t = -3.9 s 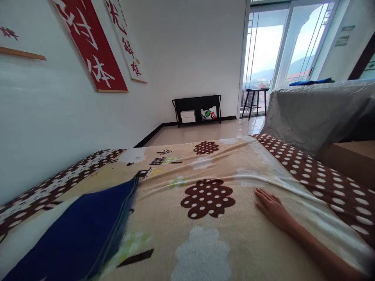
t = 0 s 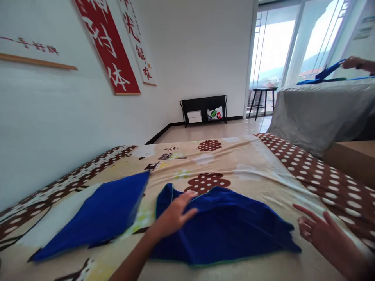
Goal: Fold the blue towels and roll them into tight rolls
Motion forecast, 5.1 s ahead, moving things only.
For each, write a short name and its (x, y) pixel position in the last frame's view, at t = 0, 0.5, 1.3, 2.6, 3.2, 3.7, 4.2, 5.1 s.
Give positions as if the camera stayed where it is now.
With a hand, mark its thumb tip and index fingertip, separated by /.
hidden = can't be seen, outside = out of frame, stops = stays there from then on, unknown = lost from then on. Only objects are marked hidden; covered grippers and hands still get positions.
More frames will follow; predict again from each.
blue towel with green trim: (223, 224) (218, 228) (237, 249) (230, 263) (229, 238) (228, 222) (229, 209) (227, 219)
left hand: (195, 215)/(197, 199) (169, 198)/(166, 194) (175, 234)/(173, 231) (133, 246)/(134, 245) unknown
right hand: (321, 212)/(292, 207) (273, 219)/(268, 211) (274, 232)/(264, 226) (359, 230)/(356, 226) unknown

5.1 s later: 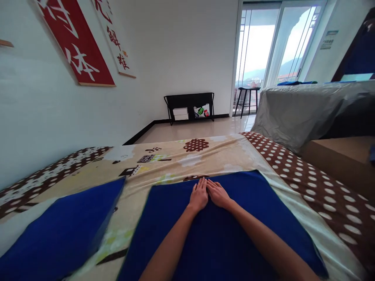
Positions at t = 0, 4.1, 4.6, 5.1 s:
left hand: (207, 191)/(205, 181) outside/(126, 265) (180, 278)/(179, 250) (200, 215)/(200, 198)
right hand: (209, 190)/(209, 182) (315, 262)/(313, 233) (281, 268)/(269, 240) (217, 211)/(215, 198)

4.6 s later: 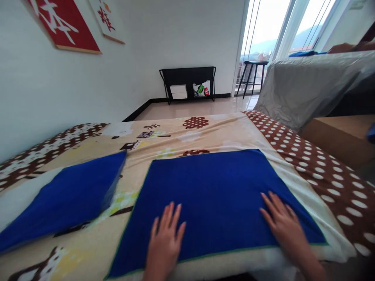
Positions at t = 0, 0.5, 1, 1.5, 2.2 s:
left hand: (181, 226)/(180, 207) (198, 180)/(198, 167) (172, 165)/(169, 158) (164, 164)/(159, 158) (152, 172)/(151, 163)
right hand: (266, 218)/(259, 199) (214, 178)/(213, 167) (238, 160)/(238, 152) (248, 156)/(251, 148) (253, 158)/(252, 151)

